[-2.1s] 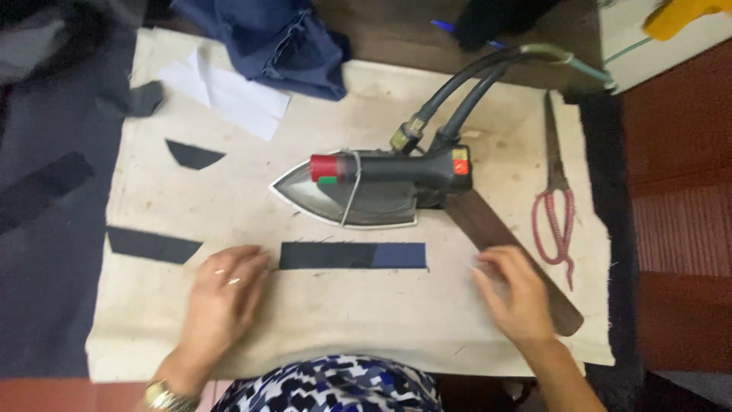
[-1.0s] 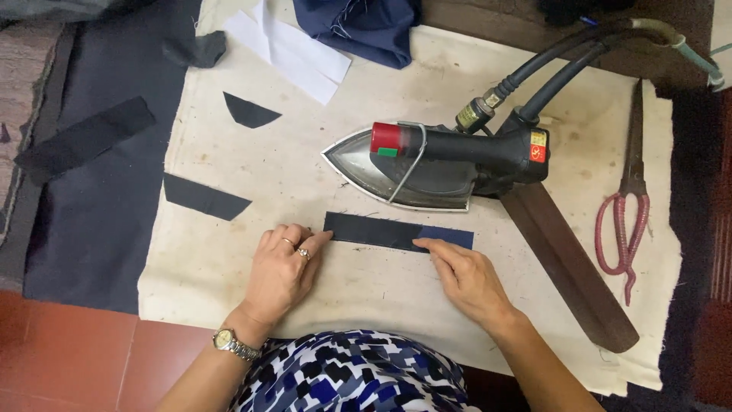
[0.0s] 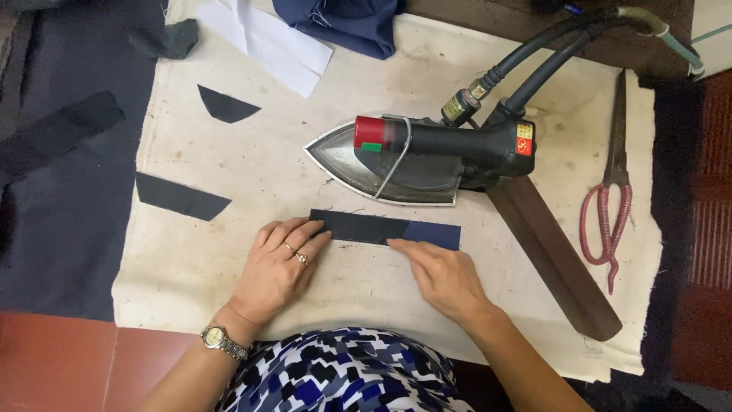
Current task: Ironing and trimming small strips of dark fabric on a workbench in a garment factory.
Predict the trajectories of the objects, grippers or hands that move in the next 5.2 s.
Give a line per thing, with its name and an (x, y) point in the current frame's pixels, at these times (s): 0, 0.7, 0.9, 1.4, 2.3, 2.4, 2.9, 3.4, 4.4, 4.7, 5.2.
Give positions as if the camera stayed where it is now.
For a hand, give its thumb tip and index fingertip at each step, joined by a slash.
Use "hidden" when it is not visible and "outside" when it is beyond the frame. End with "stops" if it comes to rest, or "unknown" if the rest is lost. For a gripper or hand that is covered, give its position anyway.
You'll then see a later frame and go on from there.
long dark trapezoid fabric piece: (181, 196) (181, 196) (181, 196) (185, 199) (368, 279) (376, 281) (396, 255) (421, 278) (428, 239) stops
left hand: (318, 249)/(329, 237) (317, 250)/(329, 238) (314, 250)/(327, 238) (189, 196)/(192, 188) (357, 264)/(360, 260) (360, 262)/(365, 264) (390, 294)/(401, 266) (404, 300)/(415, 290) (409, 245)/(405, 234) (401, 239)/(397, 231) (400, 240)/(397, 234)
right hand: (416, 256)/(393, 246) (422, 255)/(399, 245) (421, 257)/(398, 248) (438, 257)/(422, 245) (384, 284)/(372, 264) (380, 282)/(379, 273) (433, 253)/(419, 256) (453, 277)/(445, 270) (462, 246)/(463, 242) stops

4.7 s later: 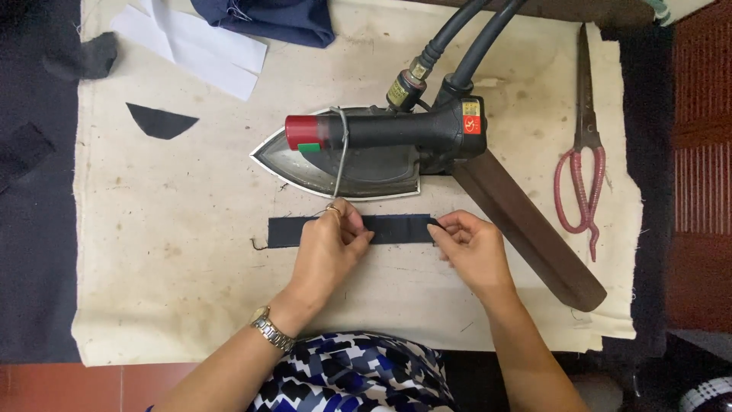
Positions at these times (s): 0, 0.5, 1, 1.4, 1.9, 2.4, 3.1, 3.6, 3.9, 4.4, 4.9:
red-handled tailor scissors: (587, 142) (587, 142) (587, 142) (587, 142) (587, 142) (587, 142) (587, 142) (587, 142) (588, 145) (660, 182) (487, 361)
left hand: (366, 237)/(361, 230) (366, 238)/(361, 233) (365, 239)/(358, 235) (378, 267)/(390, 249) (375, 260)/(388, 243) (376, 257)/(388, 241) (377, 257)/(389, 240) (374, 262)/(389, 239) stops
right hand: (434, 236)/(435, 231) (434, 231)/(435, 228) (434, 231)/(436, 227) (433, 231)/(436, 227) (439, 230)/(446, 221) (443, 227)/(449, 222) (448, 219)/(443, 224) (625, 173)/(623, 163) (574, 186)/(605, 141) (639, 223)/(676, 180) (497, 405)/(466, 393)

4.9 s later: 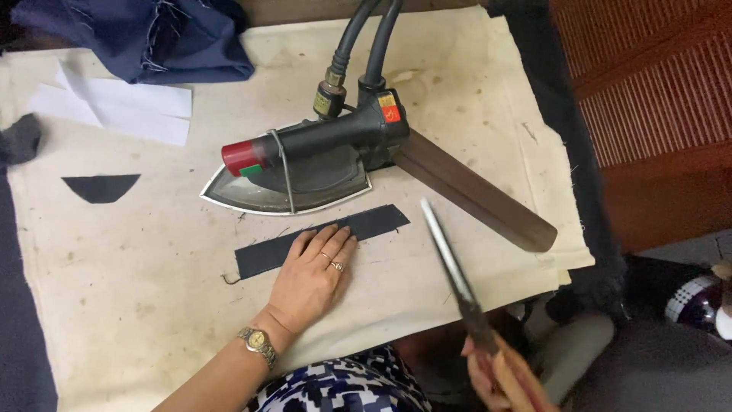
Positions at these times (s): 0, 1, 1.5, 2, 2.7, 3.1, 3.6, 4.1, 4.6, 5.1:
red-handled tailor scissors: (475, 320) (444, 327) (444, 336) (445, 335) (447, 335) (447, 335) (449, 336) (445, 337) (443, 335) (436, 324)
right hand: (493, 356)/(465, 356) (456, 346)/(425, 351) (460, 360)/(427, 363) (462, 358)/(428, 362) (465, 357)/(428, 358) (464, 356)/(427, 359) (469, 360)/(431, 359) (466, 362)/(427, 363) (464, 358)/(424, 356) (449, 347)/(416, 342)

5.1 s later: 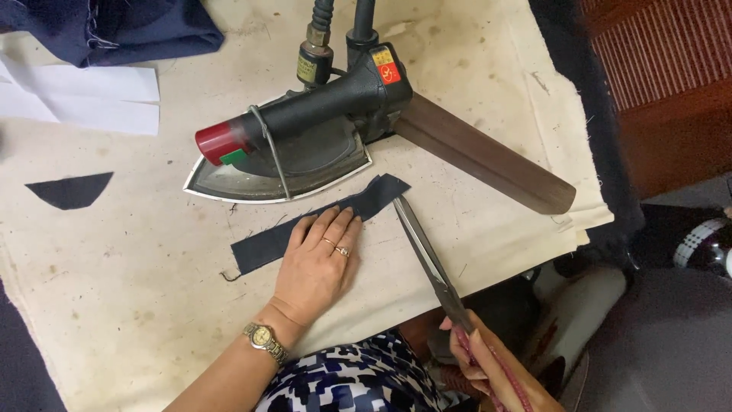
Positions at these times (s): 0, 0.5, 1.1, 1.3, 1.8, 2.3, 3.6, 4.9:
red-handled tailor scissors: (453, 307) (453, 296) (483, 295) (488, 256) (573, 167) (515, 84) (494, 75) (494, 75)
long dark trapezoid fabric piece: (369, 200) (366, 199) (367, 199) (368, 200) (366, 198) (366, 198) (354, 225) (360, 207)
right hand: (469, 330)/(432, 326) (467, 320)/(437, 310) (491, 321)/(469, 313) (475, 287)/(492, 255) (553, 208)/(576, 180) (508, 114)/(519, 75) (399, 202)/(400, 200) (404, 218)/(413, 198)

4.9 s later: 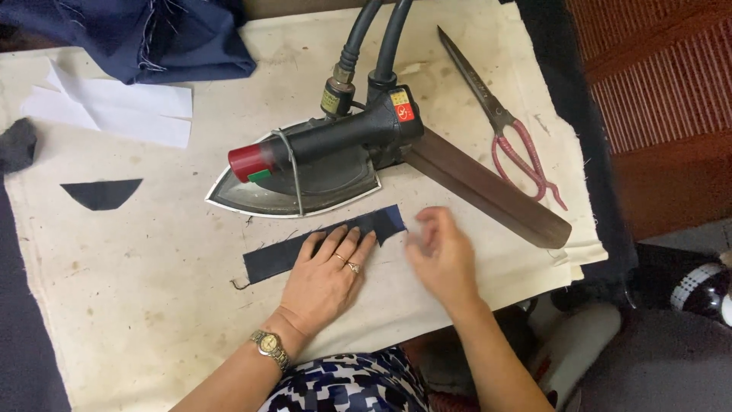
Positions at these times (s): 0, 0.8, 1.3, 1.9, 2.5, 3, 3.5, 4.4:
red-handled tailor scissors: (499, 117) (499, 117) (499, 117) (499, 117) (502, 119) (515, 119) (560, 290) (462, 317)
long dark trapezoid fabric piece: (368, 228) (379, 223) (379, 223) (382, 220) stops
left hand: (359, 267)/(372, 236) (359, 268)/(376, 236) (360, 269)/(369, 239) (372, 266)/(385, 239) (384, 256)/(392, 231) (382, 258)/(390, 233) (384, 260)/(391, 236) (387, 254)/(395, 235)
right hand: (409, 241)/(419, 222) (428, 229)/(424, 221) (412, 250)/(387, 236) (414, 248)/(393, 236) (520, 173)/(527, 130) (534, 173)/(542, 115) (547, 327)/(536, 296) (473, 341)/(441, 340)

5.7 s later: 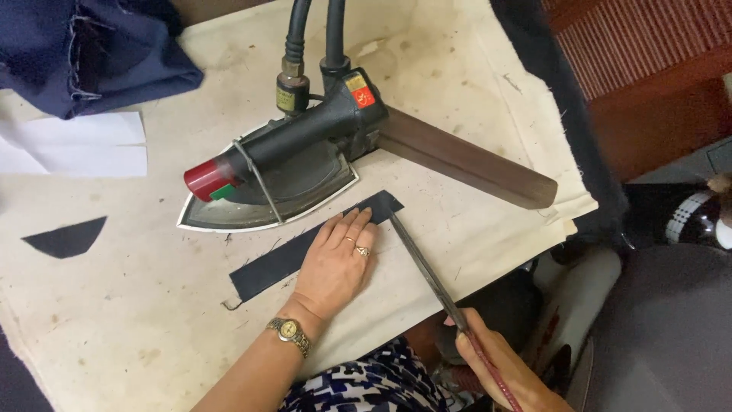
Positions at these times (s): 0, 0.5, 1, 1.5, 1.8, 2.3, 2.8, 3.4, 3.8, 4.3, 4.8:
red-handled tailor scissors: (456, 317) (457, 316) (453, 316) (450, 320) (451, 317) (446, 314) (448, 290) (591, 144) (528, 98) (477, 11) (479, 13)
right hand: (455, 329)/(440, 336) (458, 329)/(443, 327) (460, 323)/(438, 333) (448, 322)/(425, 336) (440, 328)/(425, 347) (438, 330)/(432, 309) (458, 307)/(436, 317) (573, 165)/(586, 154) (518, 126)/(534, 100) (471, 34)/(480, 9) (402, 211)/(404, 198)

